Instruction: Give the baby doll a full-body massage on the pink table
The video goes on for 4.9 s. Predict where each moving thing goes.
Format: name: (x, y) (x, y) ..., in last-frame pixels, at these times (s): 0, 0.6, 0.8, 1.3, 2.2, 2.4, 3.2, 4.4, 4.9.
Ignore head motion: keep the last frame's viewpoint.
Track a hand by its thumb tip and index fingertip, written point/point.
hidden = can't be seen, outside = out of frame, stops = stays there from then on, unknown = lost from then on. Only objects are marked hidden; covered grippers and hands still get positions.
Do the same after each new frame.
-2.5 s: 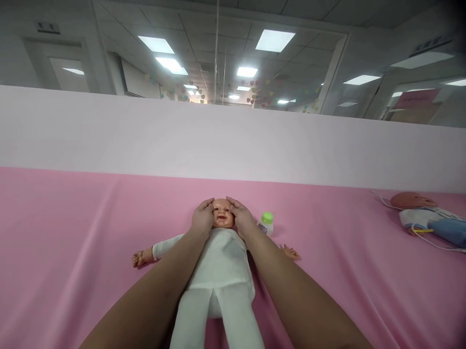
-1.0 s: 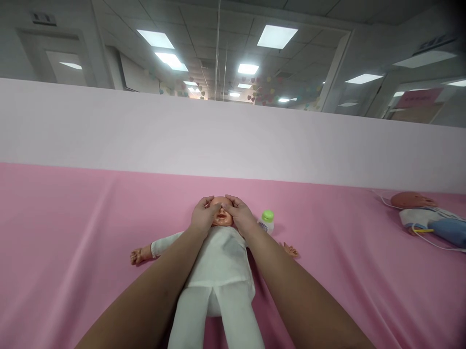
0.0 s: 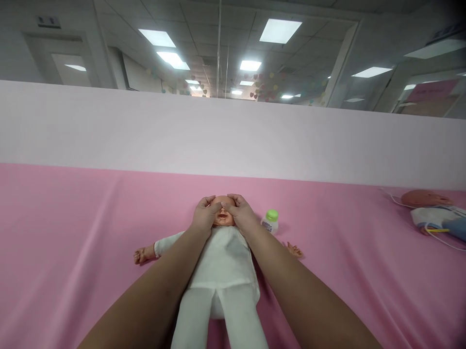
baby doll in white outfit: (221, 268) (221, 267) (222, 267) (222, 268) (222, 265) (223, 261) (221, 258) stops
right hand: (222, 204)/(227, 196) (230, 206)/(229, 195) (227, 205)/(229, 195) (231, 199)/(229, 195) (221, 217)/(236, 192) (223, 211)/(235, 193) (232, 202)/(231, 193) (234, 203)/(229, 194) (221, 212)/(230, 193)

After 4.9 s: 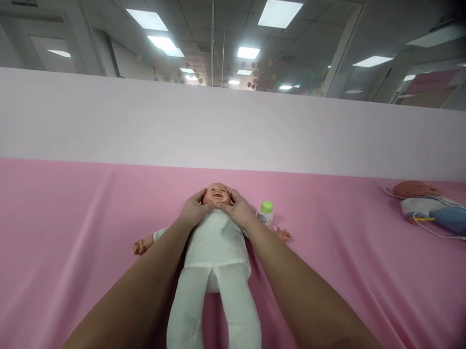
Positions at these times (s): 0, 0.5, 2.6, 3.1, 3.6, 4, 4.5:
left hand: (217, 202)/(206, 189) (209, 196)/(208, 189) (218, 203)/(208, 189) unknown
right hand: (216, 204)/(225, 186) (225, 197)/(224, 186) (217, 203)/(225, 186) (224, 198)/(225, 186) (226, 197)/(224, 186) (219, 204)/(225, 186) (221, 200)/(225, 186)

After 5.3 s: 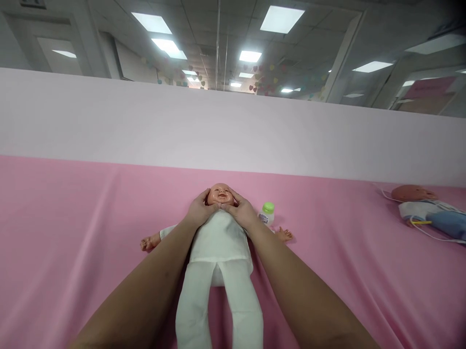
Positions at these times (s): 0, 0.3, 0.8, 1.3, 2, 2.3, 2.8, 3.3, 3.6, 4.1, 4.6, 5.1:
left hand: (221, 203)/(211, 189) (220, 202)/(210, 189) (212, 194)/(210, 190) (210, 192)/(209, 190) (266, 199)/(262, 206) (268, 201)/(269, 215) (255, 197)/(258, 208) (202, 203)/(220, 209) (178, 199)/(204, 198) (182, 202)/(209, 199) (170, 199)/(201, 198) (172, 199)/(201, 198)
right hand: (222, 205)/(228, 187) (224, 203)/(228, 188) (230, 196)/(227, 189) (230, 197)/(226, 189) (274, 220)/(269, 197) (271, 224)/(263, 200) (272, 220)/(266, 200) (189, 280)/(197, 219) (188, 277)/(194, 222) (177, 280)/(191, 218) (166, 327)/(184, 234) (179, 298)/(194, 226)

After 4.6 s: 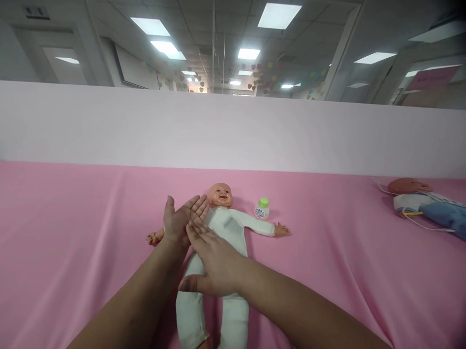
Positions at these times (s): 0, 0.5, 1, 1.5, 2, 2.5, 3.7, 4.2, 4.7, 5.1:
left hand: (173, 196)/(200, 196) (175, 196)/(201, 196) (182, 199)/(208, 195) (209, 232)/(210, 216) (211, 236)/(214, 223) (210, 240)/(206, 222) (208, 224)/(206, 211) (208, 225)/(207, 212) (212, 232)/(212, 219) (231, 279)/(242, 249)
right hand: (172, 296)/(186, 226) (182, 276)/(195, 219) (183, 275)/(191, 216) (225, 270)/(217, 237) (218, 241)/(217, 216) (232, 232)/(238, 219) (219, 269)/(211, 246) (219, 235)/(221, 214) (230, 234)/(231, 215) (230, 233)/(232, 214)

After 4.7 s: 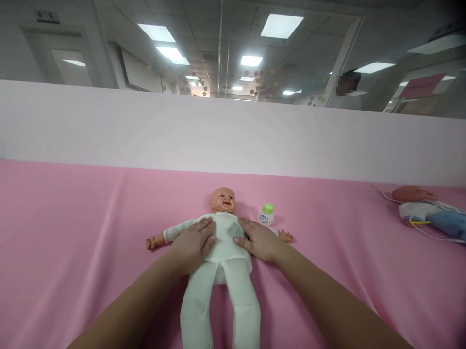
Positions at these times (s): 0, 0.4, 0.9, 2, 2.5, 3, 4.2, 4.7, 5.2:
left hand: (217, 238)/(216, 224) (237, 290)/(248, 257) (227, 234)/(221, 217) (215, 227)/(210, 215) (232, 307)/(240, 262) (232, 245)/(224, 221) (213, 228)/(209, 216) unknown
right hand: (234, 240)/(235, 221) (235, 239)/(237, 219) (235, 239)/(236, 219) (228, 235)/(234, 217) (232, 235)/(238, 218) (232, 236)/(237, 219) (215, 248)/(218, 222) (230, 233)/(240, 218) (254, 238)/(253, 234)

